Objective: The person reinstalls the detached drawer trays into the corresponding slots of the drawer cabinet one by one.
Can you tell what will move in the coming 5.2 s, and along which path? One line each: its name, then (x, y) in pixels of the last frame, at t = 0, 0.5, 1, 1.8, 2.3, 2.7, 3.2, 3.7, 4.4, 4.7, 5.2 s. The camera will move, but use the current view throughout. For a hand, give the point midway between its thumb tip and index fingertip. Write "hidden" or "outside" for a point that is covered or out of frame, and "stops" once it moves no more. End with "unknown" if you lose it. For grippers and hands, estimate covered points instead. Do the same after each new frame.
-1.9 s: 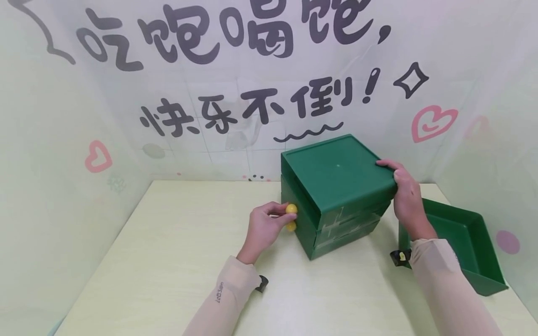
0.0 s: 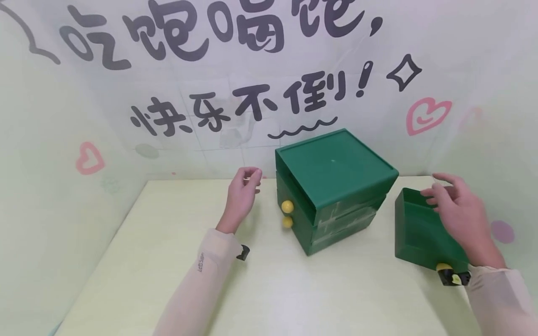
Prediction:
green drawer cabinet: (332, 190) (332, 190) (332, 190) (333, 190) (332, 192) (327, 194) (321, 197) (315, 198) (309, 199) stops
green drawer tray with yellow knob: (294, 208) (294, 208) (294, 208) (294, 208) (294, 210) (293, 215) (293, 220) (291, 225) stops
green drawer tray with yellow knob: (430, 233) (430, 233) (430, 233) (448, 232) (447, 233) (446, 234) (448, 234) (449, 234) (447, 233) (443, 232) (441, 225)
left hand: (253, 170) (253, 160) (263, 152) (274, 149) (273, 153) (267, 163) (260, 172) (254, 179) (252, 172) (256, 160) (267, 153)
right hand: (425, 179) (469, 217) (471, 257) (438, 273) (434, 275) (436, 273) (439, 274) (444, 264) (458, 262) (460, 262) (464, 261)

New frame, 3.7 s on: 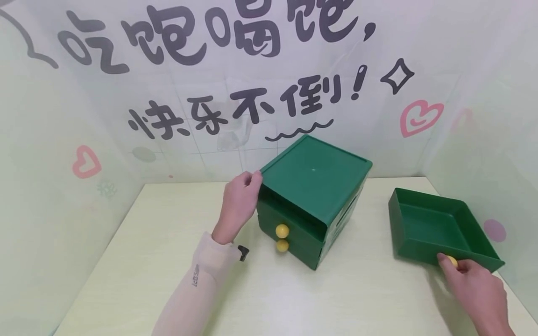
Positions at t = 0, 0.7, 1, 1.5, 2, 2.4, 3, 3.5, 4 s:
green drawer cabinet: (312, 199) (306, 200) (306, 199) (305, 199) (305, 200) (302, 200) (299, 201) (295, 199) (297, 193)
green drawer tray with yellow knob: (440, 231) (439, 229) (437, 229) (437, 223) (433, 222) (430, 223) (425, 222) (421, 222) (420, 222)
left hand: (251, 181) (250, 174) (254, 162) (265, 155) (272, 151) (272, 150) (267, 153) (261, 156) (252, 157)
right hand: (439, 263) (452, 261) (454, 260) (457, 259) (458, 258) (457, 259) (456, 256) (454, 255) (459, 253)

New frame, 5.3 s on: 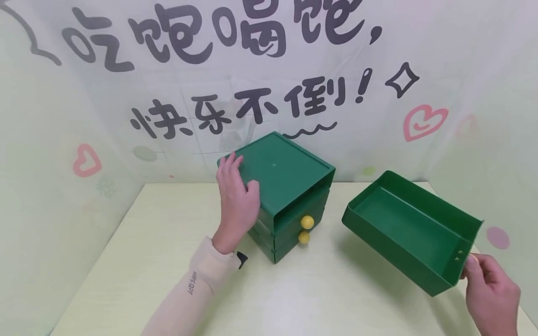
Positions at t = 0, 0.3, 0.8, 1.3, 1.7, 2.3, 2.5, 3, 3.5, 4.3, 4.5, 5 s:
green drawer tray with yellow knob: (412, 231) (408, 231) (400, 232) (391, 230) (381, 229) (375, 226) (374, 226) (370, 226) (365, 225) (358, 221) (355, 220) (348, 215)
left hand: (238, 167) (226, 160) (223, 160) (224, 166) (224, 170) stops
right hand: (455, 259) (452, 257) (447, 254) (436, 249) (428, 246) (423, 242) (422, 242) (417, 241) (410, 238) (402, 234) (399, 232) (386, 229)

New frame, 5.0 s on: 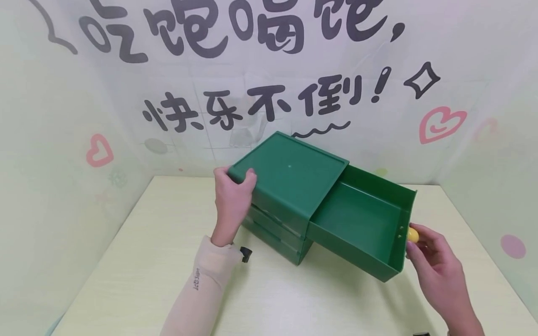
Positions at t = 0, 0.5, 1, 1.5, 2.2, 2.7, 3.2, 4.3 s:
green drawer tray with yellow knob: (361, 219) (354, 217) (353, 215) (348, 213) (341, 207) (333, 203) (329, 201) (327, 200)
right hand: (400, 236) (391, 234) (388, 232) (378, 227) (359, 218) (339, 209) (331, 204) (327, 201)

